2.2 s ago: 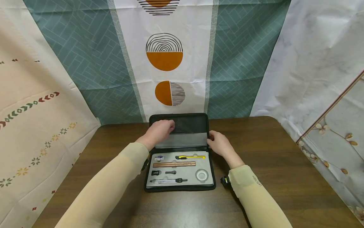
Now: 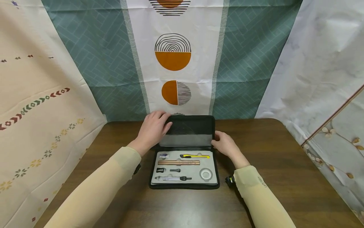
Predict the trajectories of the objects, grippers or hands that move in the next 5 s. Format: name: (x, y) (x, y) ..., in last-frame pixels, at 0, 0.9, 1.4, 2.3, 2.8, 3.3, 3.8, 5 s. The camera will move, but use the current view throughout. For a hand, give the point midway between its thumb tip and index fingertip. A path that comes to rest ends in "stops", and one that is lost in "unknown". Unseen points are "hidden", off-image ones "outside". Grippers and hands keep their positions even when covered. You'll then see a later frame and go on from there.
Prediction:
black zippered drafting tool case: (185, 154) (184, 160) (184, 164) stops
left hand: (169, 120) (167, 136) (168, 159) (173, 183) (184, 181) (185, 182) (183, 182) (187, 181)
right hand: (210, 139) (211, 146) (213, 150) (212, 153) (212, 152) (214, 149) (215, 150) (217, 153)

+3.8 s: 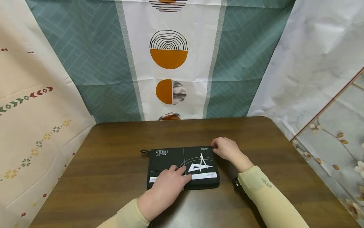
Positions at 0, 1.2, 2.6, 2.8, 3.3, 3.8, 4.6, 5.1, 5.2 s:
right hand: (212, 149) (215, 152) (214, 155) (214, 155) (216, 159) (217, 168) (222, 183) (221, 188) (222, 188)

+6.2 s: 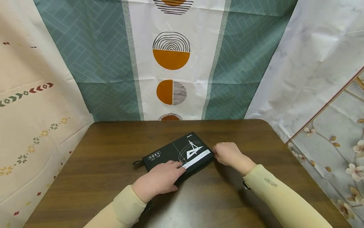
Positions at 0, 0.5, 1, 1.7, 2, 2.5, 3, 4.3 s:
right hand: (217, 157) (214, 147) (213, 145) (212, 153) (210, 156) (203, 166) (199, 172) (202, 161)

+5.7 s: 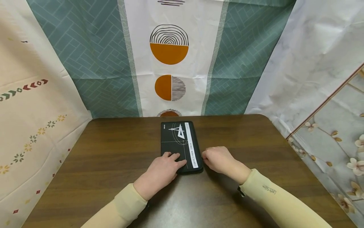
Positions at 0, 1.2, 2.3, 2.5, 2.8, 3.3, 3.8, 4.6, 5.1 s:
black zippered drafting tool case: (180, 147) (178, 148) (169, 150) stops
right hand: (206, 162) (207, 171) (207, 149) (205, 148) (205, 148) (206, 152) (203, 155) (199, 162) (198, 166)

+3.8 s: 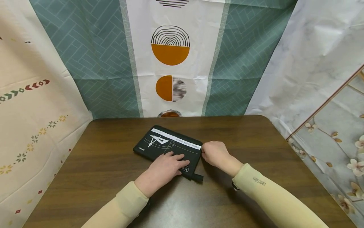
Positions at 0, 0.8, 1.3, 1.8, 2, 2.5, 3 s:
right hand: (204, 155) (200, 162) (199, 166) (198, 173) (198, 175) (201, 171) (202, 166)

